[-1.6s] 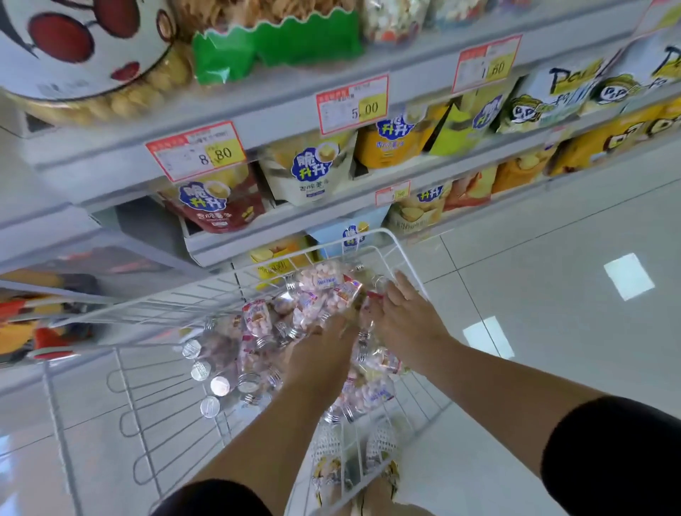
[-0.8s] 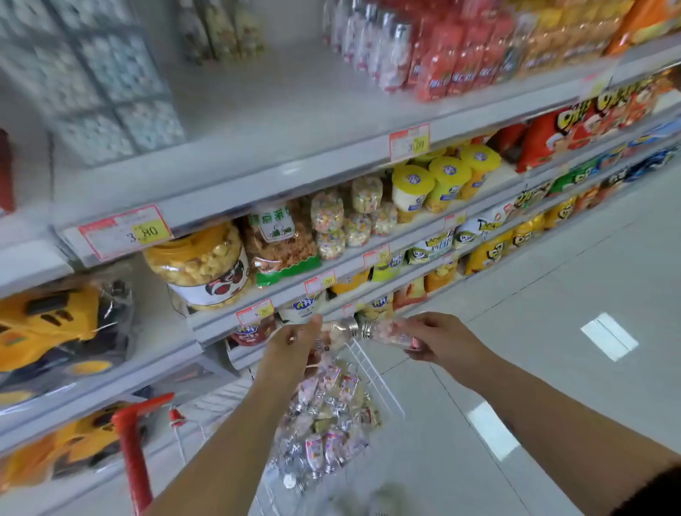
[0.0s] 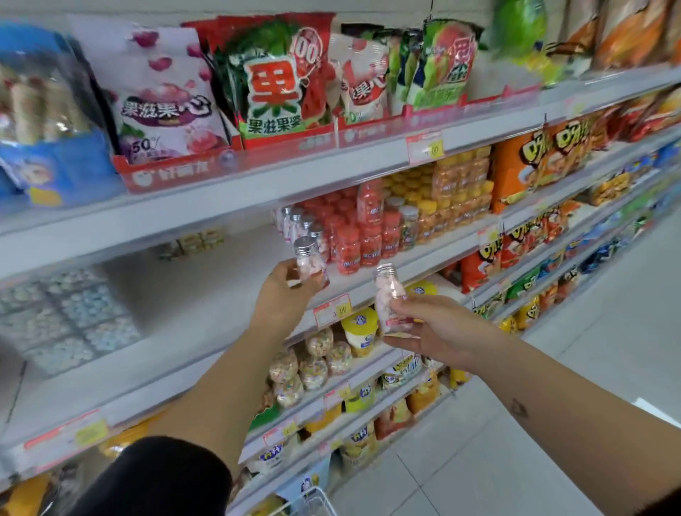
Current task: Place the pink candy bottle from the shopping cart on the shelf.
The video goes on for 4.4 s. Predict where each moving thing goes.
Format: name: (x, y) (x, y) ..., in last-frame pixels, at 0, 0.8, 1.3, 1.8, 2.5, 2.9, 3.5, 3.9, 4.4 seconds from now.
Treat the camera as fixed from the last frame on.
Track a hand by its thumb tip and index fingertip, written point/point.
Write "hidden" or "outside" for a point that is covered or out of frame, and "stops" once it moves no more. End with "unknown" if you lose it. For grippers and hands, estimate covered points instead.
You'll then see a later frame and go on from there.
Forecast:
pink candy bottle with silver cap: (310, 262) (325, 258) stops
pink candy bottle with silver cap: (390, 298) (400, 272) (321, 269) (250, 277) (258, 222) (260, 212) (257, 213) (249, 222) (249, 222)
left hand: (323, 275)/(307, 268) (333, 271)/(314, 261) (323, 284)/(321, 268) (260, 282)/(251, 273) (266, 233)/(255, 224) (264, 223)/(252, 215) (263, 228)/(246, 214) (266, 306)/(273, 292) outside
right hand: (387, 309)/(388, 315) (398, 282)/(389, 285) (315, 286)/(312, 274) (269, 300)/(267, 289) (269, 291)/(266, 292) (266, 291)/(262, 290) (265, 291)/(262, 289) (291, 361)/(284, 353) outside

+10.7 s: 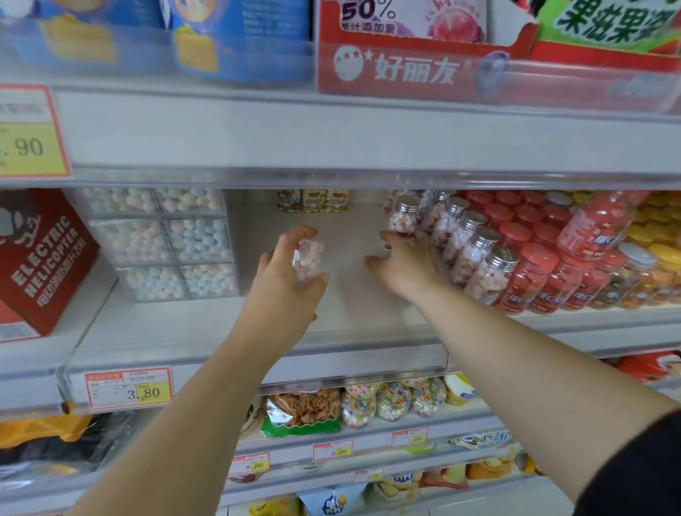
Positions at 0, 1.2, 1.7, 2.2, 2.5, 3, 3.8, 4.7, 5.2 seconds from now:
pink candy bottle with silver cap: (402, 219) (410, 211) (415, 210) (415, 210) (415, 210) (415, 210) hidden hidden hidden
pink candy bottle with silver cap: (308, 261) (310, 260) (359, 291) (389, 238) (398, 235) (399, 232) (417, 222) (424, 224) (424, 224)
left hand: (324, 272)/(319, 234) (311, 278)/(312, 217) (341, 300)/(358, 238) (323, 296)/(326, 271) (323, 298)/(325, 276) (323, 298)/(326, 277) (324, 297)/(327, 276) (277, 475)/(296, 465) outside
right hand: (365, 257)/(381, 234) (365, 249)/(370, 228) (360, 308)/(350, 277) (362, 264)/(399, 247) (362, 257)/(408, 251) (357, 275)/(377, 248) (366, 275)/(387, 254) (332, 515)/(322, 503) outside

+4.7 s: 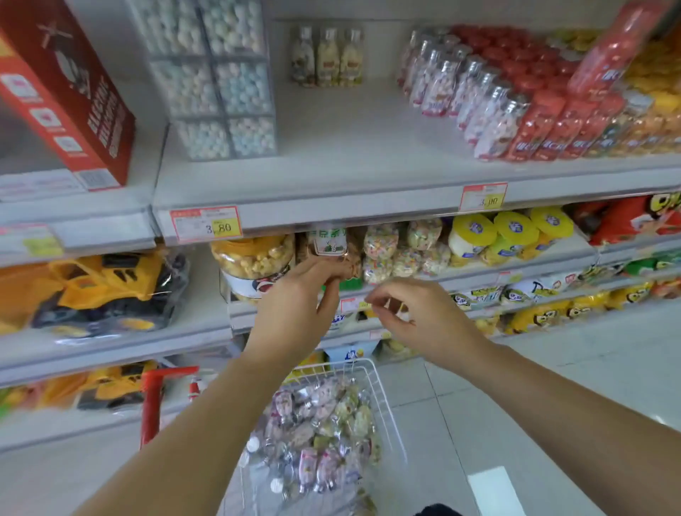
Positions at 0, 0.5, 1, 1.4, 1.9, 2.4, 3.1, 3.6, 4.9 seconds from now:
pink candy bottle with silver cap: hidden hidden (349, 447) (349, 444) (344, 421) (440, 266) (435, 124) (455, 111) (485, 66)
pink candy bottle with silver cap: hidden hidden hidden hidden (291, 409) (341, 286) (386, 187) (387, 142) (393, 143)
pink candy bottle with silver cap: hidden hidden hidden hidden hidden (295, 308) (351, 210) (351, 164) (350, 165)
left hand: (332, 282)/(345, 276) (274, 460)/(275, 434) (295, 457)/(290, 428) (298, 452)/(291, 433) (293, 423)/(285, 433) (336, 312)/(325, 316) (392, 194)/(370, 214) (382, 156)/(377, 169) (394, 162)/(377, 178)
right hand: (374, 308)/(366, 304) (356, 439)/(355, 431) (367, 455)/(356, 439) (361, 447)/(357, 436) (348, 421)/(352, 418) (433, 270)/(431, 253) (428, 133)/(432, 132) (402, 178)/(395, 165) (416, 167)/(400, 90)

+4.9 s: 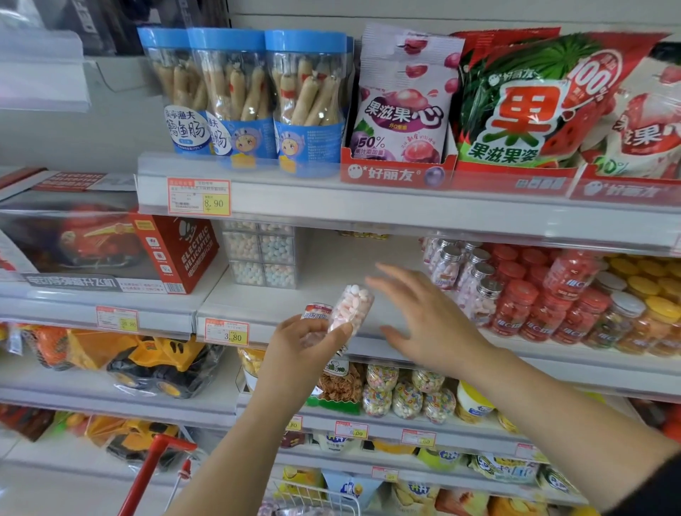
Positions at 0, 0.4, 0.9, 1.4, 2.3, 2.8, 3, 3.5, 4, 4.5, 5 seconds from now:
pink candy bottle with silver cap: (350, 312) (361, 327) (404, 292) (409, 286) (440, 279) (448, 276) stops
pink candy bottle with silver cap: (316, 321) (329, 328) (306, 318) (315, 305) (329, 311) (345, 312) (379, 307) (439, 311) (448, 303) (450, 298) (455, 298)
left hand: (346, 326)/(339, 332) (369, 343)/(353, 341) (330, 327)/(332, 332) (334, 311)/(336, 315) (345, 317)/(349, 318) (343, 331)/(361, 315) (380, 322)/(380, 294) (416, 306)/(445, 309) (445, 320)/(432, 282) (440, 313)/(425, 276) (439, 316)/(421, 269)
right hand: (378, 328)/(370, 273) (369, 342)/(349, 316) (406, 297)/(407, 290) (378, 319)/(383, 297) (394, 312)/(407, 302) (401, 311)/(412, 301) (421, 326)/(420, 302) (468, 354)/(464, 334) (468, 346)/(463, 327) (466, 344)/(458, 326) (465, 347)/(459, 331)

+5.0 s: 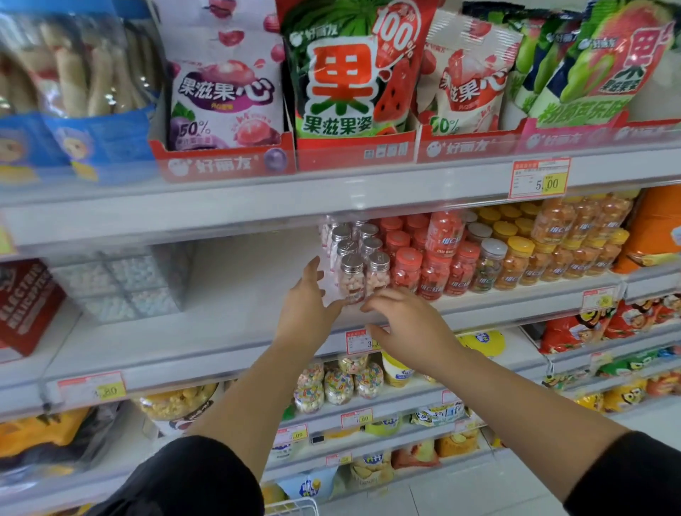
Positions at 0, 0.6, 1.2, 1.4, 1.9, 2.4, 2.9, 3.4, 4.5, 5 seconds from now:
pink candy bottle with silver cap: hidden hidden outside outside outside outside (224, 493) (272, 281) (294, 250) (299, 223)
pink candy bottle with silver cap: hidden hidden outside outside outside outside outside (177, 362) (257, 290) (250, 297)
left hand: (342, 300)/(316, 257) outside/(182, 503) outside outside outside outside outside/(126, 462) (209, 365)/(169, 327) (246, 306)/(262, 269) (261, 312)/(261, 270)
right hand: (370, 325)/(363, 311) outside outside outside outside outside (251, 483)/(234, 482) (262, 295)/(272, 285) (287, 291)/(283, 272) (293, 259)/(292, 245)

